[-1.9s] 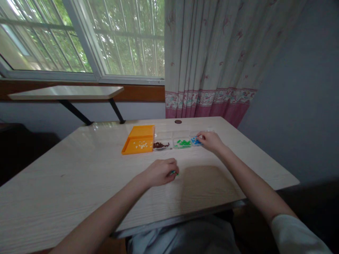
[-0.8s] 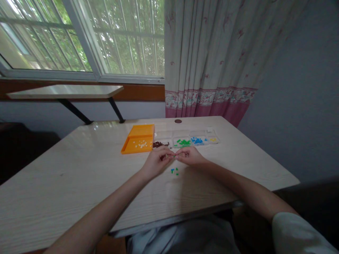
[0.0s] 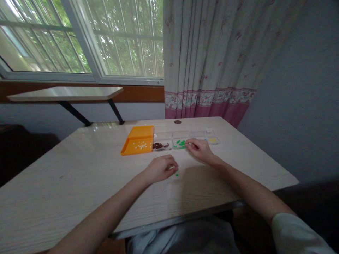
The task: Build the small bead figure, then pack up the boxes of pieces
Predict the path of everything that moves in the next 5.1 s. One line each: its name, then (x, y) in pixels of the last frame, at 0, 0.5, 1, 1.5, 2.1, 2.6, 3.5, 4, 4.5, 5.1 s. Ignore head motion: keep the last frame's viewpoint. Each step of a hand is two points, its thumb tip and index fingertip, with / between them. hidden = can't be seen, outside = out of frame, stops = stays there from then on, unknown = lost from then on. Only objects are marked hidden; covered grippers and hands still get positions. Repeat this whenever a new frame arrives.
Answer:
small green bead: (176, 166) (175, 160) (174, 154) (174, 156) hidden hidden hidden hidden hidden hidden
small green bead: (177, 175) (177, 175) (177, 175) (177, 175) hidden hidden (174, 156) (174, 157) hidden hidden
left hand: (175, 169)/(178, 169) (176, 170)/(177, 172) (173, 153)/(173, 157) (175, 154)/(174, 158) (175, 176)/(178, 174) (175, 175)/(177, 176) (173, 157)/(173, 159) (174, 157)/(173, 159) (169, 168)/(174, 169) (168, 170)/(173, 169)
right hand: (187, 145)/(185, 144) (188, 139)/(188, 138) (178, 156)/(175, 153) (176, 157)/(174, 156) (186, 146)/(185, 145) (187, 142)/(187, 140) (177, 158)/(174, 157) (177, 159)/(175, 158) (186, 145)/(184, 144) (190, 139)/(188, 138)

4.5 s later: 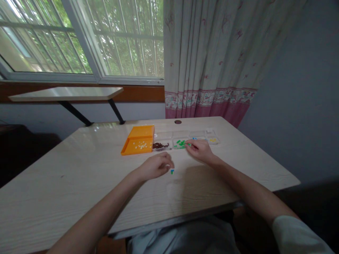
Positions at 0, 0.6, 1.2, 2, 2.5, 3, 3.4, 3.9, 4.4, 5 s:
small blue bead: (172, 170) (173, 165) (173, 160) (175, 158) (194, 138) hidden hidden hidden hidden hidden
small green bead: (172, 173) (172, 173) (172, 173) (172, 173) (172, 173) (172, 173) (172, 173) (174, 172) (175, 157) hidden
left hand: (169, 168)/(174, 169) (168, 170)/(174, 169) (170, 160)/(172, 162) (174, 158)/(174, 160) (171, 161)/(174, 161) (168, 170)/(172, 169) (169, 176)/(173, 174) (171, 174)/(174, 175) (175, 156)/(175, 159) (173, 171)/(176, 170)
right hand: (186, 145)/(185, 144) (190, 139)/(188, 138) (177, 161)/(175, 160) (177, 160)/(176, 160) (194, 139)/(193, 139) (198, 136)/(196, 135) (197, 139)/(195, 139) (186, 150)/(184, 150) (180, 157)/(178, 155) (186, 147)/(184, 147)

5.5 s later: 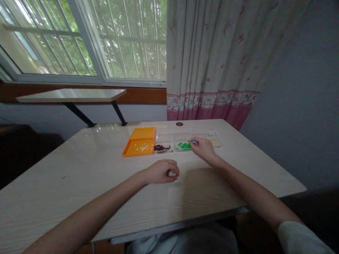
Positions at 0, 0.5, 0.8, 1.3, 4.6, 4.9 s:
orange plastic box with picture lid: (140, 143) (140, 143) (140, 143) (140, 143) (126, 161) (132, 169)
left hand: (175, 178)/(179, 179) (174, 163)/(176, 163) (174, 163)/(175, 163) (177, 160)/(176, 160) unknown
right hand: (191, 142)/(191, 142) (182, 160)/(179, 159) (179, 163)/(177, 163) (180, 160)/(178, 160) (137, 167)/(133, 157) (134, 184)/(129, 162)

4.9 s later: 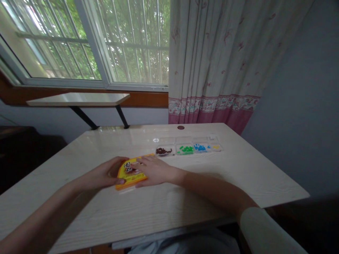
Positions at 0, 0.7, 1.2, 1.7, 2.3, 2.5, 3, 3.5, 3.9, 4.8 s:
orange plastic box with picture lid: (135, 172) (238, 172) (232, 141) (222, 131) (225, 130) stops
clear box of brown beads: (165, 150) (165, 150) (165, 150) (165, 150) (164, 151) (161, 156) (157, 159) (156, 159) (159, 157) (239, 143)
left hand: (124, 179)/(131, 161) (145, 167)/(148, 152) (155, 158)/(150, 139) (156, 158)/(152, 139) (158, 158)/(153, 139) (154, 164)/(150, 142) (154, 166)/(148, 142) (154, 166)/(149, 142) (157, 164)/(149, 140) (179, 155)/(173, 137)
right hand: (136, 187)/(132, 165) (250, 184)/(239, 170) (240, 146)/(231, 139) (228, 135)/(222, 130) (193, 123)/(190, 118) (166, 146)/(161, 133) (160, 158)/(158, 158) (162, 161)/(160, 160) (163, 164)/(157, 148) (240, 148)/(233, 142)

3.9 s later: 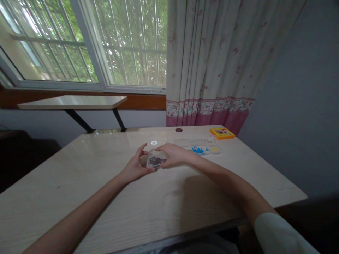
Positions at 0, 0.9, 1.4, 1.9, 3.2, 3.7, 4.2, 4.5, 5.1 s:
clear box of brown beads: (156, 160) (237, 145) (229, 141) stops
clear box of green beads: (183, 146) (183, 146) (187, 150) (180, 159) (177, 168) (202, 156) (243, 153) (240, 150) (239, 149)
clear box of blue beads: (199, 150) (199, 150) (199, 150) (199, 150) (199, 150) (199, 150) (199, 150) (201, 149) (193, 156)
left hand: (155, 168)/(147, 143) (177, 158)/(171, 139) (178, 158)/(172, 138) (170, 167)/(167, 144) (169, 176)/(165, 150) (169, 176)/(167, 151) (193, 163)/(184, 140) (200, 158)/(188, 136) (190, 165)/(182, 142)
right hand: (161, 168)/(154, 151) (238, 150)/(231, 144) (234, 144)/(225, 138) (226, 136)/(219, 132) (180, 176)/(180, 172) (208, 164)/(198, 152) (248, 158)/(239, 150) (246, 155)/(235, 148) (239, 147)/(229, 141)

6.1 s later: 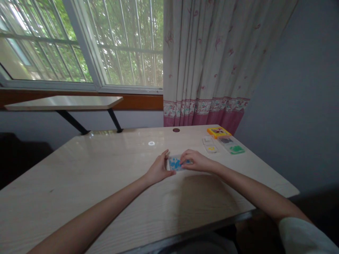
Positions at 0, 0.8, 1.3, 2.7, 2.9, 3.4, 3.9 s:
clear box of blue beads: (179, 163) (216, 160) (244, 160) stops
small clear box of yellow beads: (211, 148) (211, 148) (211, 148) (179, 160) (179, 164) stops
left hand: (175, 173)/(169, 151) (176, 174)/(174, 158) (174, 171)/(175, 159) (175, 173)/(173, 159) (176, 171)/(174, 157) (172, 161)/(176, 158) (176, 169)/(179, 163)
right hand: (182, 168)/(180, 166) (223, 168)/(211, 151) (253, 166)/(240, 157) (182, 173)/(186, 141) (184, 179)/(185, 144) (185, 170)/(183, 148) (184, 163)/(180, 155)

